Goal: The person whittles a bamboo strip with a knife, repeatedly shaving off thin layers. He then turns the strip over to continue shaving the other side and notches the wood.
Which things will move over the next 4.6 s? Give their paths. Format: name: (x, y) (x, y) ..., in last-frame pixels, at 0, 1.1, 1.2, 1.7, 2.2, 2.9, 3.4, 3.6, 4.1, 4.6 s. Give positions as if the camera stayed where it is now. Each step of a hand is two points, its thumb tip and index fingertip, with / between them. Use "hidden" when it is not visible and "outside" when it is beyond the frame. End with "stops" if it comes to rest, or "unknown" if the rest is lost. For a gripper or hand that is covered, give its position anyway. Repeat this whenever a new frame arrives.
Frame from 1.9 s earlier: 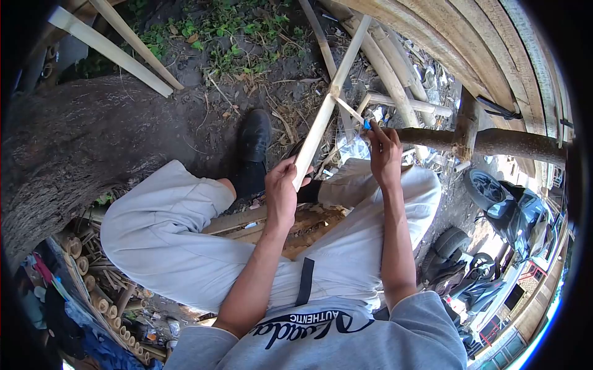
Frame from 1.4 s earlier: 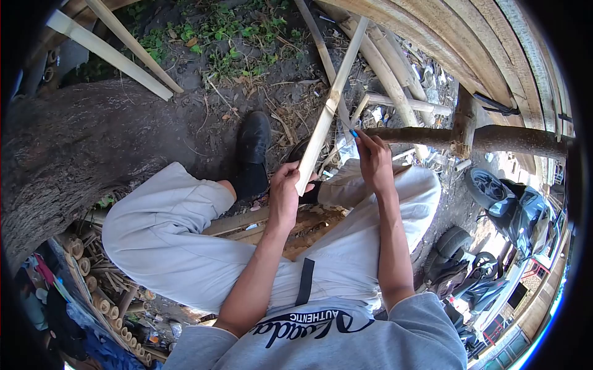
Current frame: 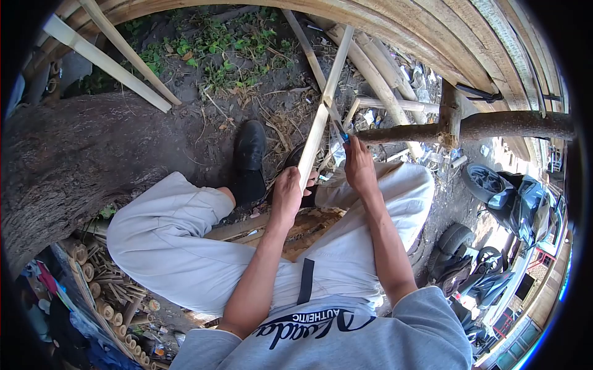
blue-handled knife: (342, 132) (346, 135) (352, 131) (347, 134) (339, 139) (332, 142) (332, 141) (340, 139) (342, 136) (336, 141)
right hand: (347, 147)/(349, 139) (359, 141)/(359, 140) (359, 139)/(361, 133) (352, 143)/(355, 134) (343, 149)/(347, 143) (334, 150)/(341, 147) (331, 150)/(335, 153) (339, 146)/(338, 147) (346, 147)/(350, 142) (347, 149)/(347, 139)

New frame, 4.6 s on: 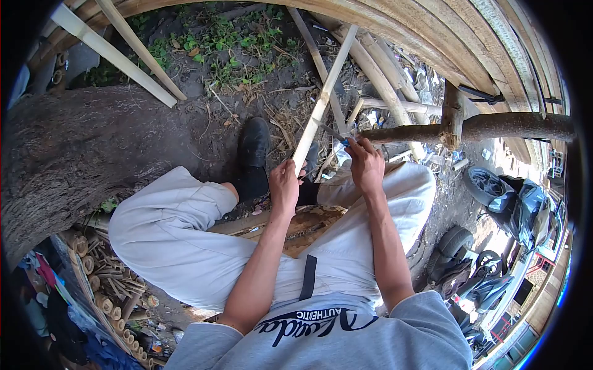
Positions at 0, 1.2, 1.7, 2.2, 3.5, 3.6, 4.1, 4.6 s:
long bamboo strip: (322, 104) (320, 103) (323, 103) (324, 104) (337, 132) (338, 137) (351, 155) (346, 161)
blue-handled knife: (340, 139) (338, 147) (346, 136) (340, 129) (328, 180) (328, 183) (364, 196) (361, 204)
left hand: (290, 160)/(300, 160) (290, 160)/(300, 160) (293, 162)/(302, 161) (296, 163)/(306, 162) (297, 187)/(310, 189) (297, 194)/(312, 198) (314, 215)/(330, 211) (309, 222)/(328, 224)
right hand: (351, 147)/(351, 137) (346, 161)/(346, 152) (353, 149)/(352, 141) (348, 140)/(351, 137) (333, 190)/(340, 188) (333, 195)/(339, 192) (349, 207)/(341, 212) (341, 217)/(333, 212)

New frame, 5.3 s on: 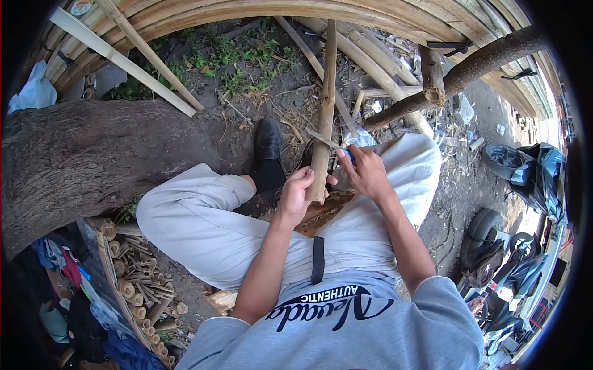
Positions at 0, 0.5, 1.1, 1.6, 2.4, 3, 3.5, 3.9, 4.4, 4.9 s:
long bamboo strip: (327, 111) (316, 111) (318, 110) (318, 109) stops
blue-handled knife: (338, 148) (323, 163) (328, 137) (318, 171) (327, 135) (318, 151) (321, 167) (323, 168) (321, 137) (317, 164)
left hand: (312, 167)/(326, 172) (297, 163)/(312, 173) stops
right hand: (341, 153)/(353, 159) (324, 167)/(338, 169) (329, 143)/(341, 152) (319, 174)/(333, 176) (329, 140)/(339, 149) (319, 154)/(331, 160) (320, 172)/(331, 173) (323, 171)/(336, 176) (324, 139)/(335, 147) (318, 167)/(331, 173)

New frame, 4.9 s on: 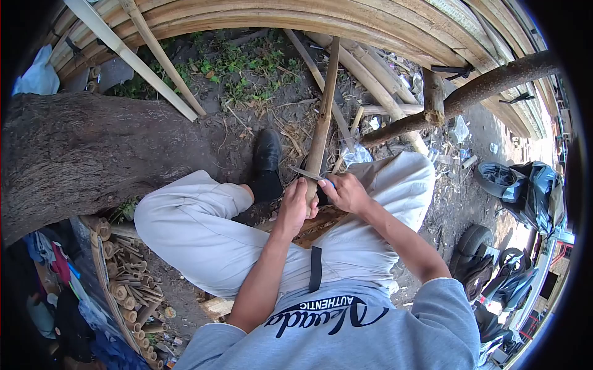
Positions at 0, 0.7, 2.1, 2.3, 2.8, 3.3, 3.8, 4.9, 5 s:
long bamboo strip: (322, 121) (325, 125) (324, 127) (323, 126) (325, 126) (332, 125) (355, 119) (364, 118) (361, 116)
blue-handled knife: (319, 179) (341, 139) (335, 133) (324, 177) (328, 150) (338, 152) (363, 133) stops
left hand: (301, 176)/(314, 188) (305, 180)/(316, 193) (304, 176)/(316, 190) (304, 176)/(315, 190) (307, 173)/(317, 187) (315, 171)/(326, 184) (202, 138)/(200, 138) (253, 61)/(254, 56) (231, 72)/(233, 67)
right hand: (320, 182)/(332, 188) (341, 146)/(348, 154) (336, 139)/(342, 151) (324, 179)/(332, 181) (331, 160)/(335, 169) (325, 158)/(329, 173) (347, 136)/(344, 141) (351, 140)/(349, 153) (348, 139)/(345, 153)

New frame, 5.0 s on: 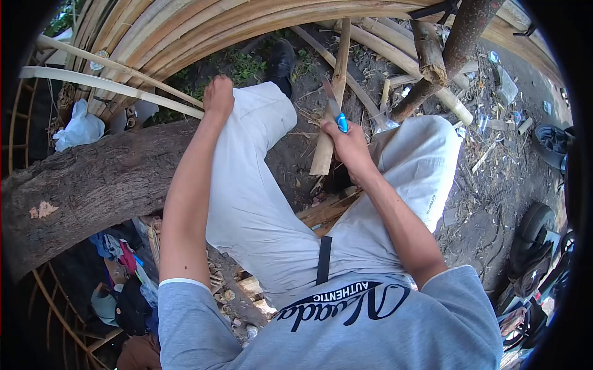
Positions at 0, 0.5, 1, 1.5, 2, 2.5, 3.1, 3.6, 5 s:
long bamboo strip: (335, 97) (357, 94) (343, 73) (358, 49) (375, 58) (356, 60) (329, 110) (326, 111) (320, 117)
blue-handled knife: (339, 115) (367, 97) (356, 65) (372, 30) (376, 32) (351, 34) (331, 133) (326, 178) (330, 160)
left hand: (223, 90)/(224, 84) (325, 136)/(322, 134) (401, 124)/(394, 105) (371, 63)/(372, 64) (318, 42)/(317, 41) (299, 81)/(297, 81) (311, 156)/(332, 170) (306, 166)/(320, 179) (307, 166)/(322, 174)
right hand: (324, 124)/(327, 138) (353, 107)/(352, 118) (341, 75)/(341, 88) (359, 38)/(355, 47) (368, 40)/(361, 49) (345, 46)/(338, 49) (319, 140)/(324, 160) (327, 182)/(341, 189) (328, 168)/(337, 177)

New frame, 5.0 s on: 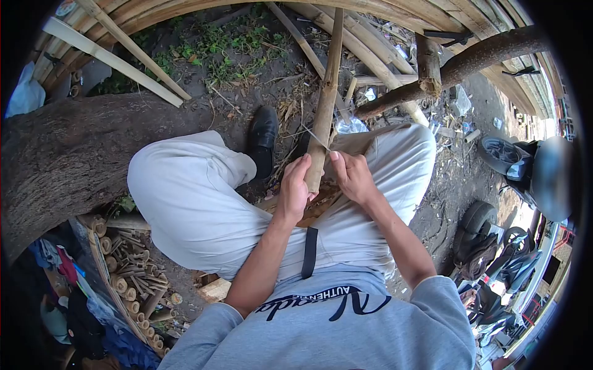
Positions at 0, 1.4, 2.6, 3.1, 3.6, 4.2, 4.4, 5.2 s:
blue-handled knife: (328, 150) (329, 159) (323, 163) (342, 127) (327, 165) (329, 162) (338, 128) (338, 162)
left hand: (305, 155)/(319, 165) (306, 154)/(316, 170) (304, 153)/(310, 171) (307, 157)/(316, 170) (307, 153)/(314, 170) (310, 159)/(322, 165) (308, 155)/(314, 172) (315, 162)/(316, 153)
right hand: (329, 159)/(332, 168) (328, 166)/(340, 172) (326, 167)/(334, 176) (344, 134)/(349, 149) (330, 163)/(337, 169) (331, 164)/(337, 169) (340, 141)/(344, 149) (350, 153)/(351, 185)

